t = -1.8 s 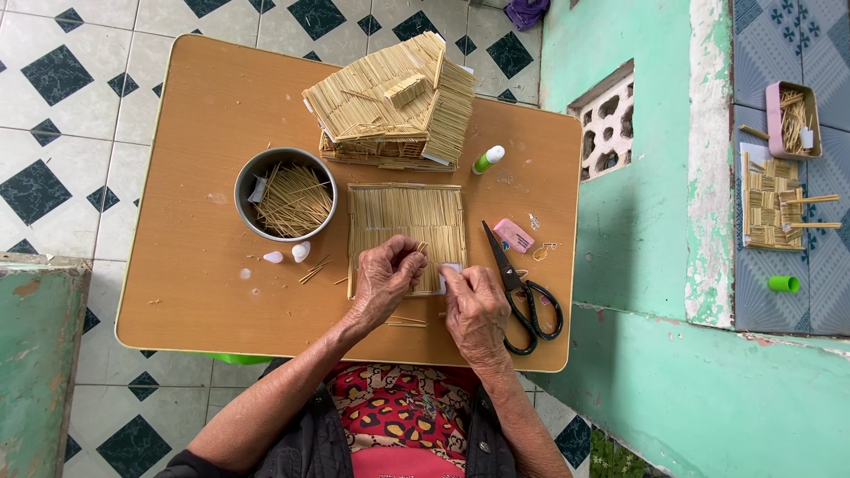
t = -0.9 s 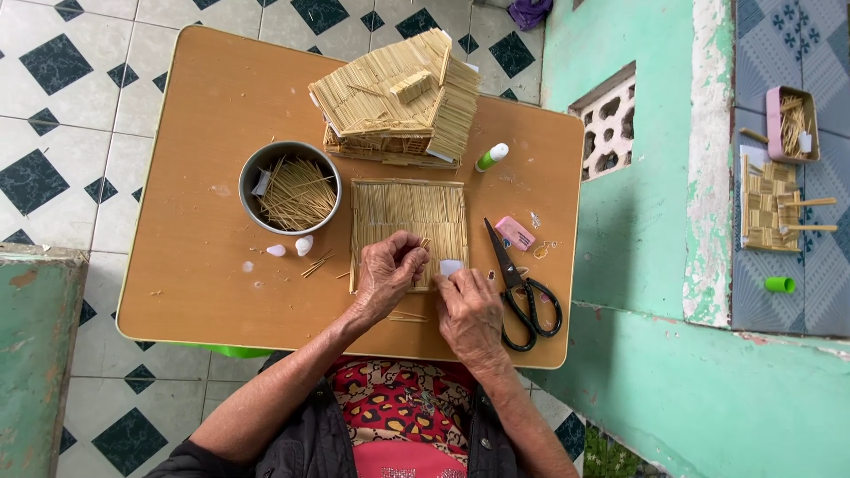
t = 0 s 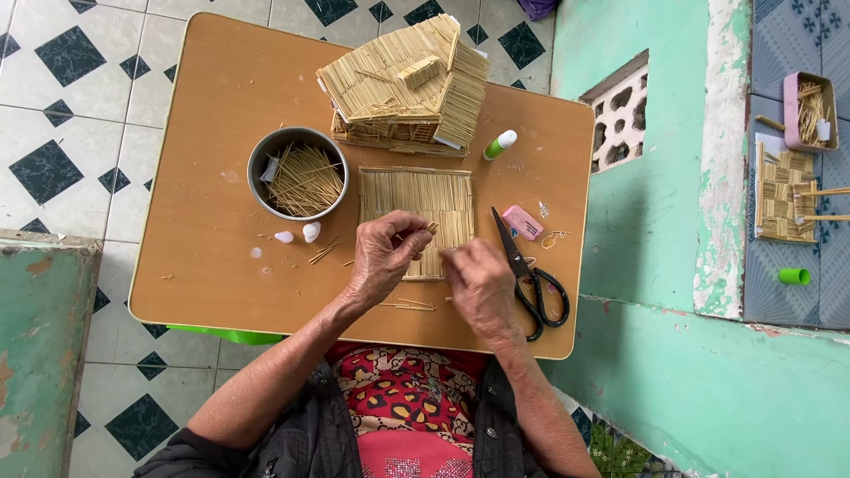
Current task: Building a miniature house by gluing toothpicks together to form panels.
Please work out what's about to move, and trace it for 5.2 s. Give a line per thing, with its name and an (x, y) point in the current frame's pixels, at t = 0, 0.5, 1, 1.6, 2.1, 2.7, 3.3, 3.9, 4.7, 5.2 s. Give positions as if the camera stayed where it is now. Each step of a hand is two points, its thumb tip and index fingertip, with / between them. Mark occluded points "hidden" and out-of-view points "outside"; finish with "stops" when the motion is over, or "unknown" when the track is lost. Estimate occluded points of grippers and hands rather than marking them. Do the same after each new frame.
small bunch of toothpicks: (430, 228) (454, 237) (460, 236) (455, 230) (440, 219) (434, 228) stops
single toothpick: hidden (461, 235) (467, 233) (458, 249) (457, 270) (448, 264) stops
left hand: (432, 232)/(433, 232) (460, 240)/(459, 238) (459, 239)/(460, 239) (453, 229)/(452, 232) (439, 222)/(440, 224) (432, 231)/(434, 235) stops
right hand: (445, 259)/(446, 258) (464, 232)/(468, 231) (473, 227)/(474, 228) (460, 248)/(471, 256) (462, 272)/(470, 281) (452, 268)/(462, 279) (450, 266)/(459, 278) (456, 268)/(453, 268) (462, 267)/(455, 266) (456, 263)/(449, 258)

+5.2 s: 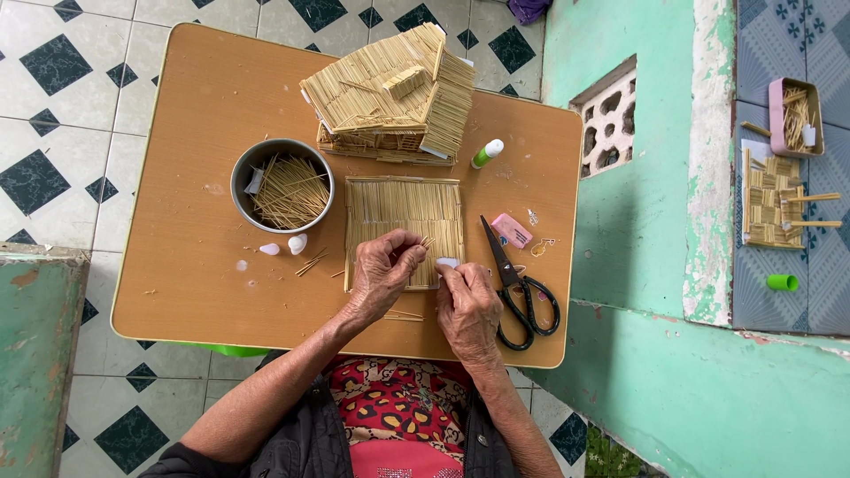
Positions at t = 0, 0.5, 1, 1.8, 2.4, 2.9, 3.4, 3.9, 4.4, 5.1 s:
small bunch of toothpicks: (424, 242) (439, 256) (441, 257) (447, 255) (446, 252) (457, 257) (420, 235) (421, 237) stops
single toothpick: hidden hidden (451, 260) (455, 260) (455, 263) (458, 278) (444, 273) stops
left hand: (421, 245)/(424, 249) (440, 260)/(441, 263) (439, 258)/(443, 265) (443, 258)/(451, 269) (445, 254)/(452, 266) (456, 260)/(459, 264) (417, 235)/(421, 242) (417, 237)/(421, 244) stops
right hand: (445, 273)/(438, 269) (455, 256)/(454, 251) (457, 258)/(459, 266) (465, 255)/(458, 260) (463, 258)/(459, 264) (462, 280)/(468, 287) (451, 279)/(459, 289) (441, 280)/(451, 290) (437, 280)/(449, 287) (453, 280)/(447, 278)

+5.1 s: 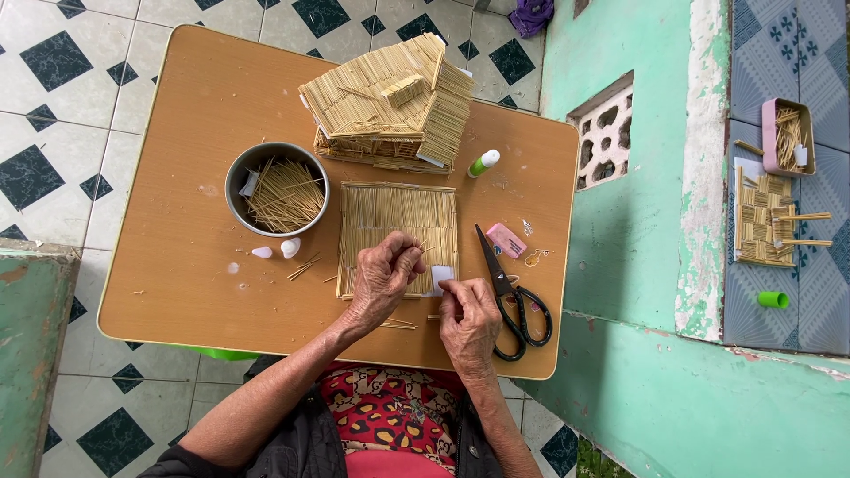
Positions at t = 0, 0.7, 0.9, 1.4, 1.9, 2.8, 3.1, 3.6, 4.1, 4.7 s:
small bunch of toothpicks: (421, 248) (422, 251) (432, 257) (437, 253) (421, 244) (424, 247) (423, 247) (424, 247) (425, 250) (428, 255)
left hand: (418, 247)/(421, 255) (419, 248)/(422, 255) (433, 259)/(435, 266) (437, 250)/(439, 256) (421, 246)/(423, 254) (423, 248)/(426, 255) (425, 248)/(426, 256) (423, 249)/(425, 256) (422, 249)/(425, 256) (429, 256)/(431, 262)
right hand: (447, 287)/(441, 286) (443, 283)/(436, 281) (457, 267)/(454, 261) (453, 280)/(459, 290) (443, 287)/(451, 295) (432, 285)/(444, 294) (431, 284)/(443, 289) (433, 284)/(437, 288) (449, 285)/(437, 267) (457, 271)/(456, 263)

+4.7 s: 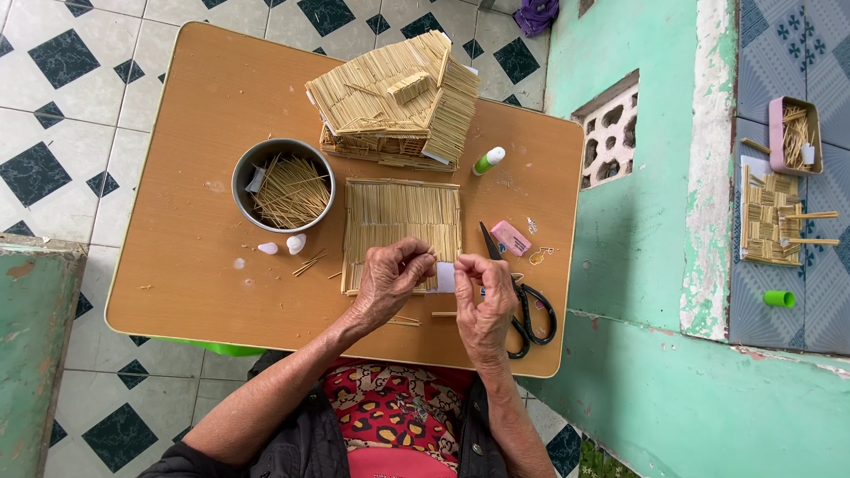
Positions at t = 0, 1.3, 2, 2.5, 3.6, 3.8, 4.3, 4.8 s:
small bunch of toothpicks: (433, 252) (445, 263) (449, 266) (452, 267) (429, 240) stops
single toothpick: hidden (453, 266) (454, 273) (458, 284) (441, 279) stops
left hand: (433, 253)/(436, 259) (443, 261)/(447, 268) (447, 266)/(451, 275) (451, 267)/(453, 276) (429, 238)/(429, 249) stops
right hand: (462, 268)/(460, 260) (458, 263)/(457, 271) (461, 271)/(457, 276) (464, 284)/(467, 291) (443, 285)/(452, 295) (441, 285)/(451, 294) (439, 281)/(450, 288) (443, 277)/(441, 274)

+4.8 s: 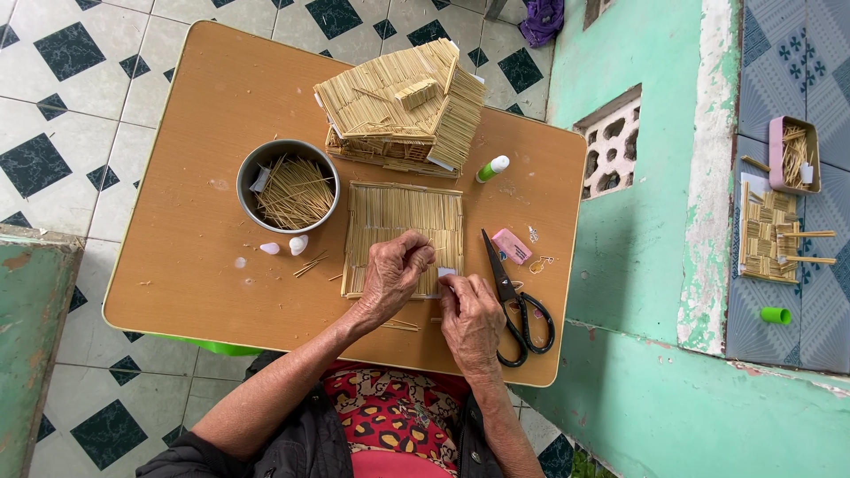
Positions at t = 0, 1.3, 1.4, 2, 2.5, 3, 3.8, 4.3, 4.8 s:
small bunch of toothpicks: (433, 247) (450, 265) (452, 264) (432, 243) (431, 249) (433, 250) stops
single toothpick: hidden (454, 273) (454, 273) (442, 282) stops
left hand: (432, 244)/(433, 253) (451, 265)/(450, 270) (452, 264)/(451, 269) (433, 245)/(434, 250) (430, 251)/(432, 258) (431, 252)/(434, 260) (432, 255)/(436, 262) stops
right hand: (444, 282)/(442, 279) (456, 271)/(462, 275) (454, 273)/(464, 282) (447, 291)/(458, 302) (442, 287)/(454, 298) (456, 282)/(456, 295) (450, 289)/(441, 286) (447, 288)/(439, 284) (455, 284)/(446, 280)

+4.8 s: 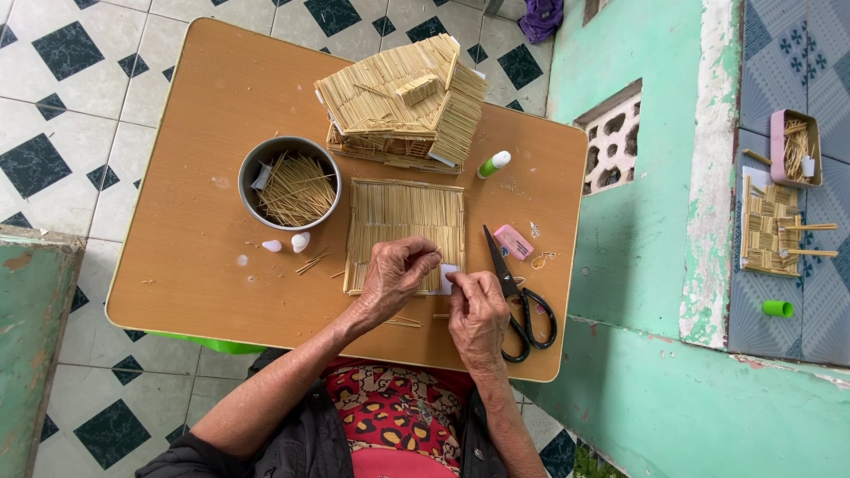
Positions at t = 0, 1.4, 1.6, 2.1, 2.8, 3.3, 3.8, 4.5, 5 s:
small bunch of toothpicks: (438, 251) (456, 274) (455, 269) (453, 265) (452, 261) (449, 257) (441, 235) (438, 250) (440, 250)
single toothpick: hidden (466, 274) (464, 269) (464, 264) (461, 261) (457, 261) (452, 280) (442, 276) (441, 277)
left hand: (437, 253)/(441, 259) (461, 276)/(460, 276) (457, 273)/(459, 274) (455, 265)/(456, 266) (452, 259)/(453, 261) (448, 253)/(450, 257) (435, 234)/(435, 235) (433, 246)/(434, 251) (435, 247)/(436, 252)
right hand: (457, 280)/(448, 276) (471, 268)/(470, 276) (473, 263)/(472, 273) (474, 260)/(468, 266) (461, 258)/(462, 260) (462, 262)/(464, 270) (456, 285)/(465, 297) (443, 282)/(455, 296) (438, 282)/(452, 292)

